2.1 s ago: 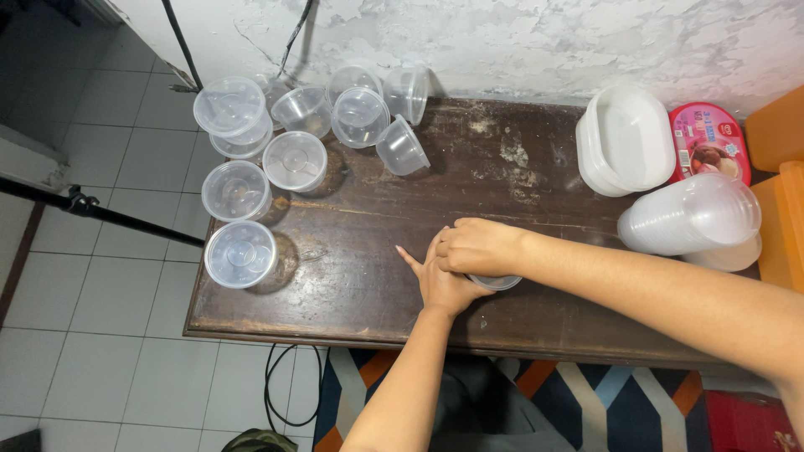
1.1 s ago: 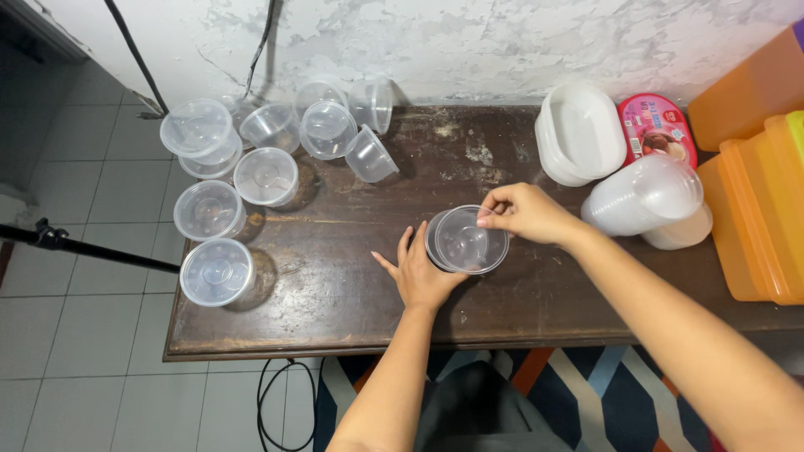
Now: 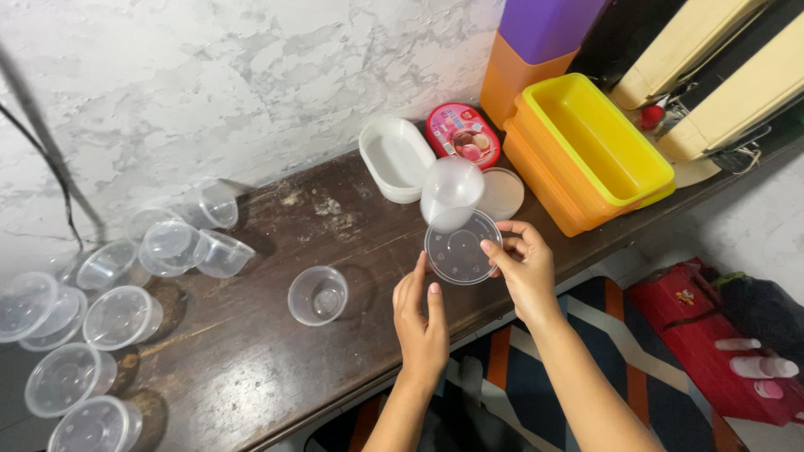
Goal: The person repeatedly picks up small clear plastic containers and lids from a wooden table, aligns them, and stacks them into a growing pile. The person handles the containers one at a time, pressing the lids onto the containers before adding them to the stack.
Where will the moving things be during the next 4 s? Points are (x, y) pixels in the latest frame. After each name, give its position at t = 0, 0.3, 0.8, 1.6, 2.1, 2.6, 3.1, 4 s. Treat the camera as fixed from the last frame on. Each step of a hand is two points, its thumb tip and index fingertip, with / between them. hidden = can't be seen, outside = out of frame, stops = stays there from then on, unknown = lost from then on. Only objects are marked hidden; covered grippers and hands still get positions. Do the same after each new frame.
clear round plastic lid: (462, 246) (517, 222) (505, 205) (493, 207) (492, 208) (497, 204) (505, 201) (505, 201)
left hand: (434, 285)/(423, 252) (511, 254)/(494, 221) (531, 227)/(497, 208) (523, 223)/(487, 206) (521, 227)/(491, 210) (520, 230)/(493, 204) (461, 281)/(456, 255) (304, 335)/(291, 313)
right hand: (482, 243)/(494, 227) (548, 213)/(555, 200) (531, 199)/(544, 175) (514, 199)/(521, 176) (513, 204)/(521, 180) (517, 206)/(532, 176) (471, 244)/(472, 225) (340, 322)/(353, 279)

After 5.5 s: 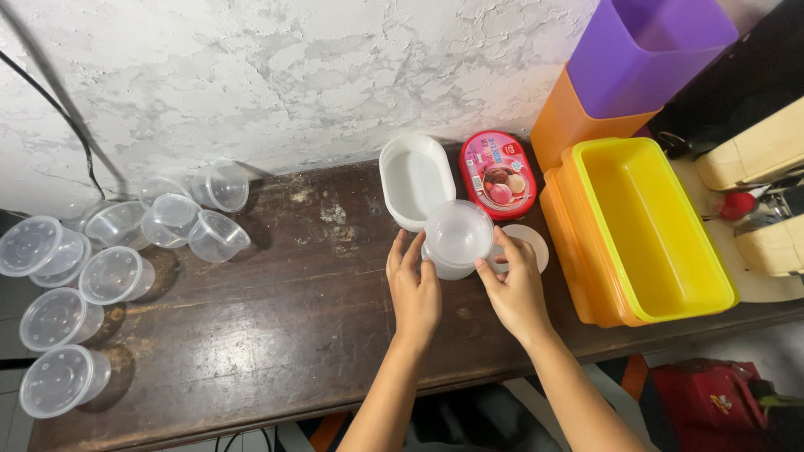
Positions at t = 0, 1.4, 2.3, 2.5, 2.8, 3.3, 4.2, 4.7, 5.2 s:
clear round plastic container: (67, 380) (67, 380) (102, 362) (154, 341) (231, 316) (260, 311) (277, 320) (275, 320) (280, 324)
clear round plastic lid: (57, 382) (57, 382) (95, 361) (150, 340) (229, 314) (260, 309) (267, 319) (271, 318) (275, 323)
left hand: (424, 260)/(423, 232) (31, 386)/(15, 365) (62, 400)/(60, 378) (123, 373)/(117, 348) (199, 345)/(196, 315) (241, 342)/(220, 299) (284, 341)/(263, 291) (277, 343)/(264, 297) (278, 346)/(266, 308)
right hand: (478, 262)/(495, 228) (113, 343)/(106, 319) (125, 368)/(141, 332) (173, 352)/(192, 316) (249, 331)/(270, 299) (281, 332)/(299, 289) (255, 324)/(239, 300) (257, 322)/(248, 296) (261, 330)/(244, 305)

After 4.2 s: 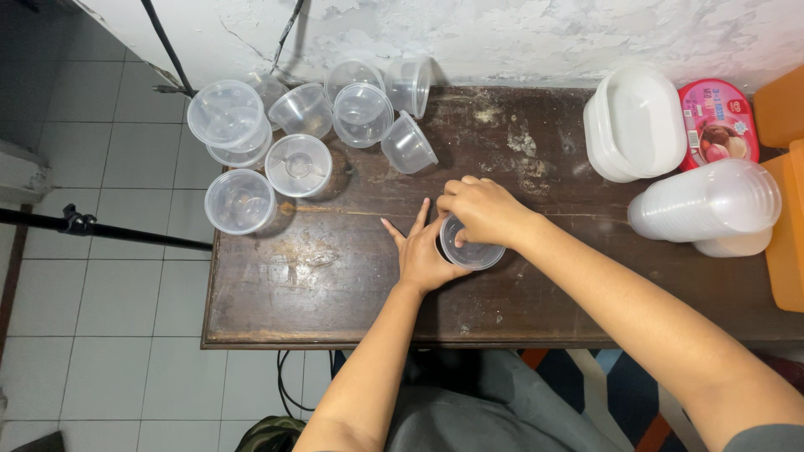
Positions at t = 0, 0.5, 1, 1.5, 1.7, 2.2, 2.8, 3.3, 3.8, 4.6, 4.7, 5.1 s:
clear round plastic container: (471, 245) (471, 245) (474, 251) (475, 248) (475, 247) (466, 240) (462, 218) stops
clear round plastic lid: (472, 242) (473, 242) (475, 248) (477, 246) (478, 244) (497, 245) (504, 209) (533, 213) (620, 216) (763, 251) (755, 238) (728, 222)
left hand: (478, 269)/(454, 211) (476, 270)/(457, 219) (476, 272)/(457, 231) (475, 270)/(460, 238) (474, 270)/(461, 229) (480, 269)/(461, 214) (481, 253)/(446, 202) (467, 247)/(417, 186) (599, 241)/(591, 209) (773, 280)/(755, 235) (760, 273)/(743, 229) (751, 253)/(716, 220)
right hand: (462, 245)/(449, 216) (460, 244)/(453, 214) (461, 253)/(446, 223) (463, 263)/(467, 243) (468, 260)/(472, 243) (486, 259)/(486, 244) (532, 180)/(528, 186) (578, 194)/(568, 196) (687, 198)/(677, 202) outside (791, 260)/outside (757, 236)/(790, 208)

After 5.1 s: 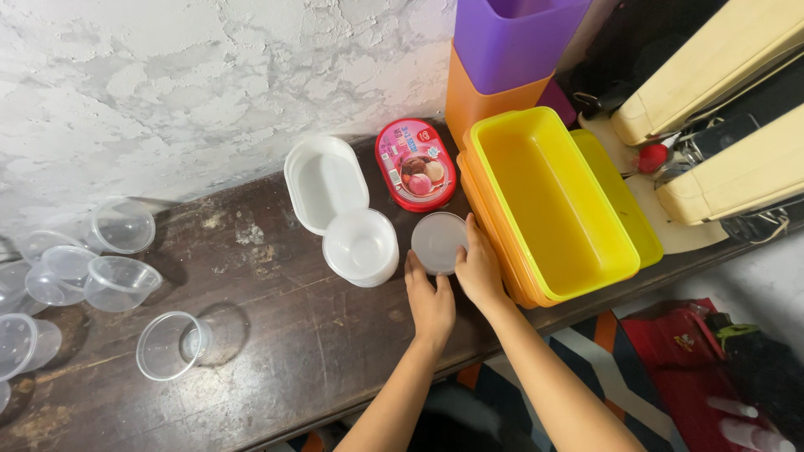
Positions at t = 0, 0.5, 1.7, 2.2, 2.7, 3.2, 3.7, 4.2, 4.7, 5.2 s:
clear round plastic container: (173, 345) (173, 345) (173, 345) (179, 343) (196, 296) (340, 248) (360, 245) (348, 254) stops
clear round plastic lid: (441, 241) (439, 243) (450, 255) stops
left hand: (440, 272)/(409, 250) (444, 279)/(417, 246) (191, 395)/(173, 382) (147, 382)/(139, 358) (144, 341)/(147, 304) (301, 284)/(289, 247) (337, 279)/(317, 248) (303, 288)/(278, 251) (94, 308)/(56, 289) (81, 304)/(59, 282)
right hand: (461, 247)/(473, 213) (463, 250)/(461, 218) (245, 365)/(237, 344) (207, 351)/(222, 319) (234, 318)/(244, 275) (373, 263)/(381, 223) (385, 260)/(399, 223) (344, 267)/(349, 224) (148, 298)/(152, 274) (143, 278)/(146, 272)

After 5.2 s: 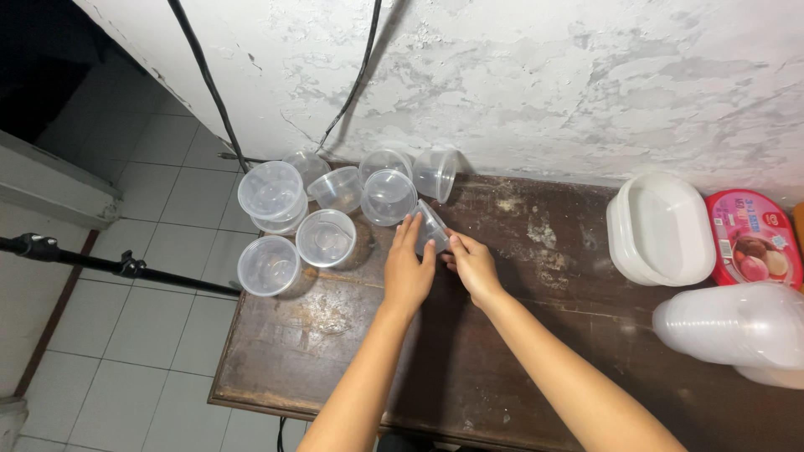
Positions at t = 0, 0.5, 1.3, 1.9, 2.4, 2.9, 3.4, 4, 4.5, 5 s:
clear round plastic container: (430, 230) (480, 313) (491, 338) (496, 342) (497, 343) (499, 345) (503, 346) (506, 344) (499, 331) (497, 325)
clear round plastic lid: (437, 222) (481, 310) (493, 335) (497, 340) (498, 342) (499, 345) (506, 345) (516, 341) (522, 311) (528, 319)
left hand: (431, 242)/(417, 213) (478, 346)/(445, 302) (515, 369)/(477, 307) (513, 369)/(484, 314) (512, 365)/(476, 312) (509, 362)/(485, 323) (509, 370)/(486, 338) (508, 375)/(487, 317) (513, 368)/(483, 307) (518, 380)/(459, 293)
right hand: (454, 237)/(445, 230) (500, 342)/(497, 317) (497, 333)/(489, 301) (499, 342)/(501, 304) (492, 337)/(456, 323) (493, 346)/(463, 330) (487, 348)/(478, 330) (509, 352)/(504, 343) (510, 302)/(509, 302) (545, 298)/(544, 288)

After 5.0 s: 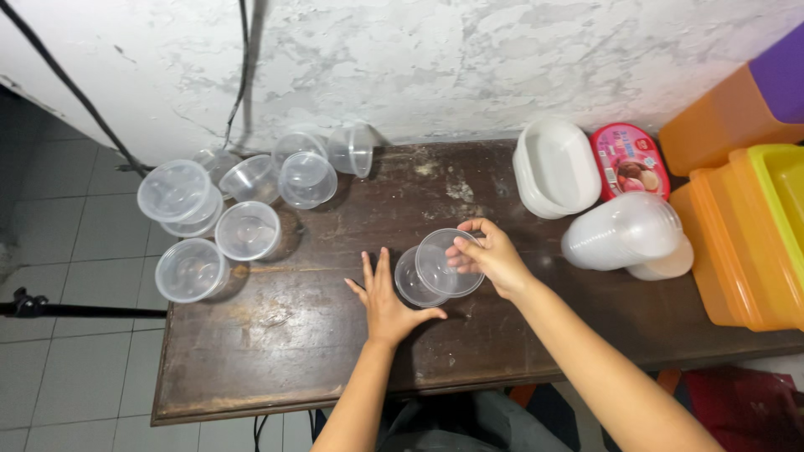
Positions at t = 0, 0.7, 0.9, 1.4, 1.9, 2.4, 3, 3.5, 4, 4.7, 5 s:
clear round plastic container: (422, 277) (422, 277) (422, 277) (422, 277) (422, 277) (422, 277) (422, 277) (422, 277) (424, 278) (627, 210) (670, 212)
clear round plastic lid: (450, 262) (617, 294) (670, 299) (674, 249) (674, 248) (667, 250) (667, 255) (667, 255) (667, 255) (667, 255) hidden
left hand: (446, 318)/(383, 250) (628, 342)/(595, 285) (678, 347)/(650, 294) (690, 291)/(655, 256) (681, 281)/(651, 248) (660, 285)/(639, 247) (645, 331)/(629, 303) (441, 299)/(421, 285) (405, 296)/(389, 273) (586, 219)/(584, 186) (645, 220)/(632, 191)
right hand: (459, 239)/(459, 231) (644, 273)/(647, 266) (700, 284)/(701, 273) (684, 262)/(712, 235) (671, 260)/(684, 236) (670, 263)/(683, 237) (675, 285)/(680, 276) (480, 276)/(478, 253) (452, 281)/(449, 263) (655, 235)/(679, 197) (698, 229)/(708, 200)

